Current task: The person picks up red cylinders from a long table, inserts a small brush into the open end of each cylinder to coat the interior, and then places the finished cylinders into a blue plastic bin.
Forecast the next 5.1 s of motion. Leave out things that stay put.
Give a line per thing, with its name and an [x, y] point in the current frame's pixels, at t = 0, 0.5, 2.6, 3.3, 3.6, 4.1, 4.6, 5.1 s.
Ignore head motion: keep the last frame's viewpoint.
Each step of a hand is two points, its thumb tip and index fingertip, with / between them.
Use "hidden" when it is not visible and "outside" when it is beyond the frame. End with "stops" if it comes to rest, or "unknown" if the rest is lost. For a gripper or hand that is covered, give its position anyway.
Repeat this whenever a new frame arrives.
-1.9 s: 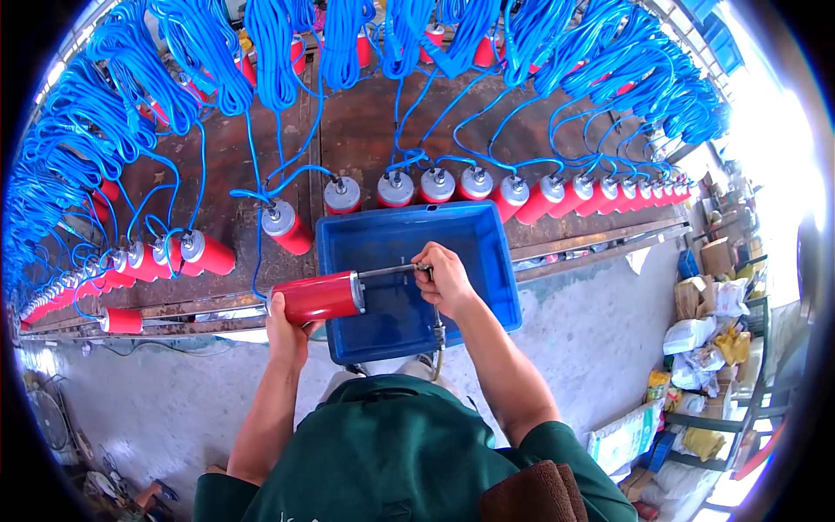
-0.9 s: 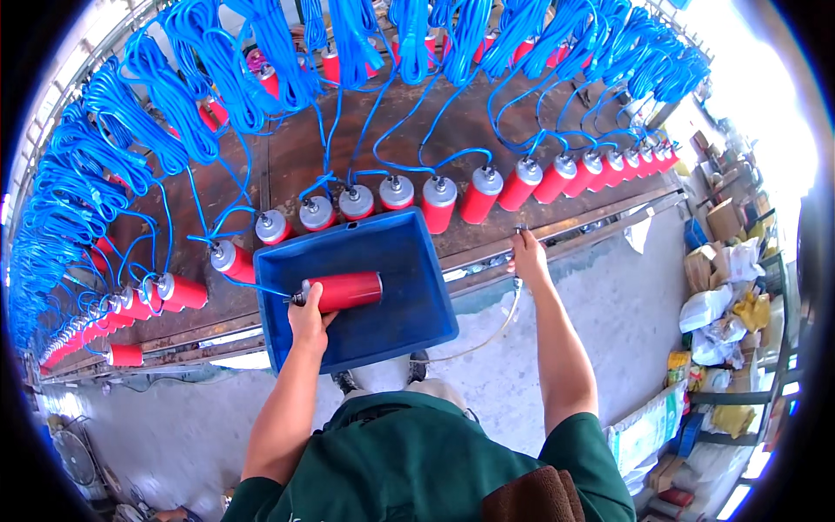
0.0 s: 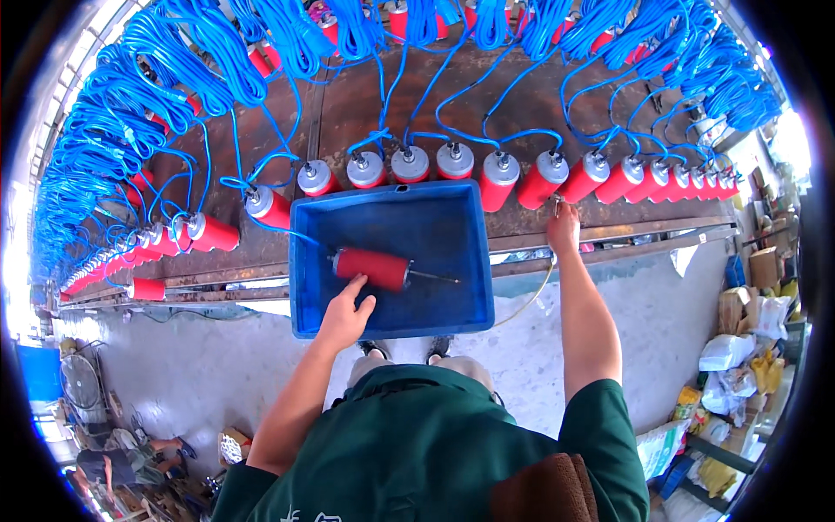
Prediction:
left hand: [372, 298]/[363, 281] [380, 299]/[375, 290] [384, 301]/[380, 295] [384, 301]/[379, 294] [384, 301]/[380, 294] [386, 305]/[384, 295] [393, 293]/[396, 270] [400, 277]/[406, 257]
right hand: [554, 213]/[556, 204] [537, 254]/[540, 242] [470, 281]/[468, 268] [470, 281]/[468, 267] [470, 281]/[469, 267] [475, 281]/[472, 266] [485, 278]/[481, 266] [492, 279]/[489, 268]

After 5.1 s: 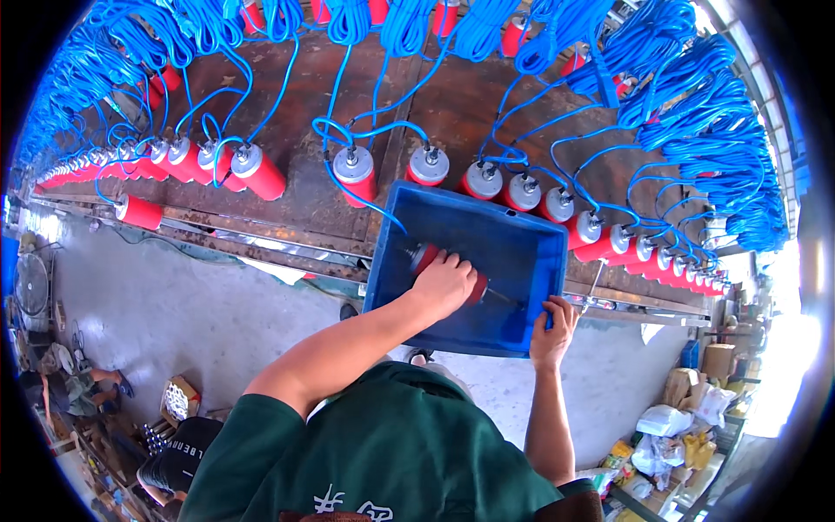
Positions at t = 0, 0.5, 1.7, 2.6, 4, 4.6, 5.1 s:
red cylinder with blue cable: [450, 274] [444, 272] [376, 268] [376, 269] [381, 272] stops
metal rod tool with cross handle: [506, 299] [500, 294] [453, 283] [452, 279] [449, 283] stops
left hand: [462, 287]/[471, 270] [446, 275]/[466, 260] [360, 292]/[410, 251] [359, 294]/[406, 250] [366, 293]/[412, 252] stops
right hand: [546, 314]/[547, 304] [539, 312]/[541, 303] [460, 297]/[457, 276] [469, 275]/[458, 292] [443, 288]/[443, 277] [441, 293]/[446, 290] [440, 287]/[447, 278]

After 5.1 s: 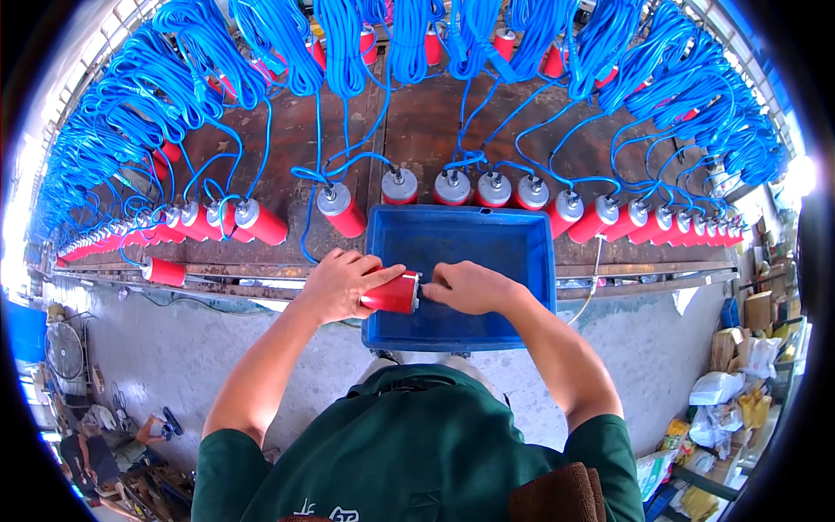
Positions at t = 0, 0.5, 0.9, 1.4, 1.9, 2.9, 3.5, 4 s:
red cylinder with blue cable: [378, 291] [380, 289] [383, 281] [355, 274] [304, 221] [297, 218] stops
red cylinder with blue cable: [341, 209] [341, 209] [341, 209] [341, 209] [341, 209] [342, 220] [339, 267] [359, 289]
metal rod tool with cross handle: [434, 287] [452, 264] [434, 285] [416, 285] [494, 304] [499, 322] [467, 314] [443, 306]
left hand: [366, 311]/[401, 267] [368, 311]/[404, 267] [356, 288]/[311, 250] [325, 261]/[320, 255] [316, 211]/[282, 198] [361, 220]/[337, 198] [307, 254]/[292, 240] [316, 271]/[338, 273]
right hand: [431, 293]/[440, 285] [424, 279]/[445, 271] [403, 303]/[418, 286] [394, 299]/[415, 267] [470, 302]/[476, 293] [492, 328]/[490, 323] [474, 336]/[472, 312] [455, 315]/[456, 305]

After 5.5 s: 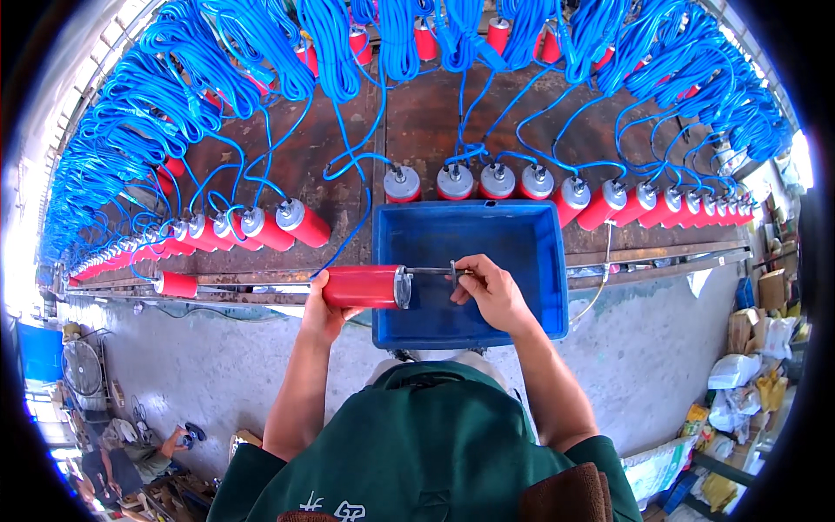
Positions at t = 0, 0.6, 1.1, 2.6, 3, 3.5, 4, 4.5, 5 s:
metal air nozzle with hose: [608, 248] [608, 248] [608, 248] [608, 248] [608, 248] [608, 248] [608, 248] [609, 253] [583, 315]
left hand: [322, 268]/[349, 271] [324, 269]/[349, 271] [324, 268]/[347, 271] [313, 268]/[335, 267] [313, 268]/[334, 269] [326, 266]/[347, 265] [314, 272]/[332, 269] [310, 268]/[328, 264] [319, 267]/[338, 267]
right hand: [465, 274]/[456, 268] [468, 260]/[468, 295] [467, 261]/[467, 290] [449, 258]/[441, 269] [443, 266]/[441, 264] [453, 269]/[455, 270] [556, 231]/[559, 230] [607, 240]/[615, 234] [583, 283]/[577, 275]

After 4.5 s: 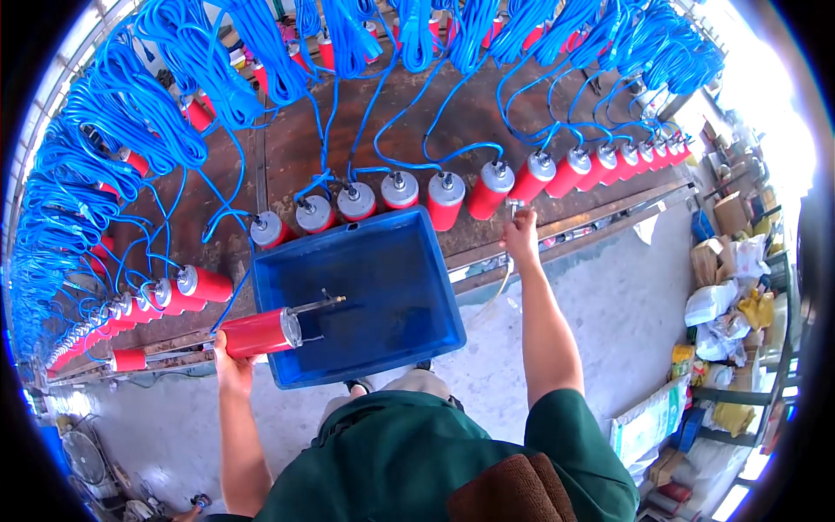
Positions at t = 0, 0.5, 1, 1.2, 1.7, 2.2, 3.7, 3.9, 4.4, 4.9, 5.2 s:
red cylinder with blue cable: [258, 334] [263, 336] [261, 335] [260, 334] [262, 334] [273, 326] [339, 299] stops
metal rod tool with cross handle: [318, 305] [322, 307] [314, 306] [315, 306] [316, 305] [321, 298] [392, 266] stops
metal air nozzle with hose: [513, 234] [446, 332] [358, 350] [356, 350] [357, 348] [505, 271] [500, 228] [488, 234] stops
left hand: [215, 330]/[234, 321] [222, 328]/[242, 322] [226, 327]/[252, 321] [226, 324]/[253, 319] [227, 323]/[251, 320] [251, 319]/[247, 315] [340, 334]/[328, 313] [333, 339]/[326, 317] [330, 344]/[326, 330] stops
right hand: [509, 220]/[518, 210] [454, 289]/[445, 283] [358, 289]/[348, 291] [358, 288]/[350, 292] [358, 285]/[350, 291] [527, 221]/[509, 214] [499, 258]/[505, 240] [461, 290]/[465, 272] [402, 484]/[448, 472] outside [416, 275]/[426, 323]

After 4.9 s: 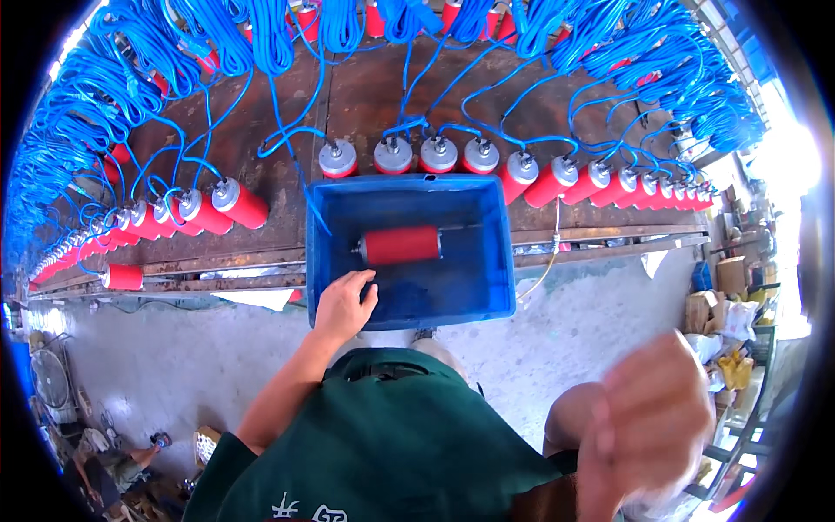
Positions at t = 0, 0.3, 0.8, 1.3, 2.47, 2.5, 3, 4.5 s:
red cylinder with blue cable: [401, 245] [401, 245] [401, 245] [401, 245] [401, 245] [401, 245] [402, 244] [341, 264]
metal rod tool with cross handle: [461, 227] [461, 227] [461, 227] [461, 227] [461, 227] [461, 227] [461, 225] [414, 255]
left hand: [374, 287]/[372, 274] [373, 286]/[372, 273] [372, 284]/[371, 273] [369, 284]/[368, 274] [374, 287]/[373, 276] [375, 287]/[375, 276] [399, 262]/[407, 224] [330, 286]/[374, 237]
right hand: [603, 487]/[602, 458] [561, 224]/[540, 273] [579, 516]/[520, 515] unknown

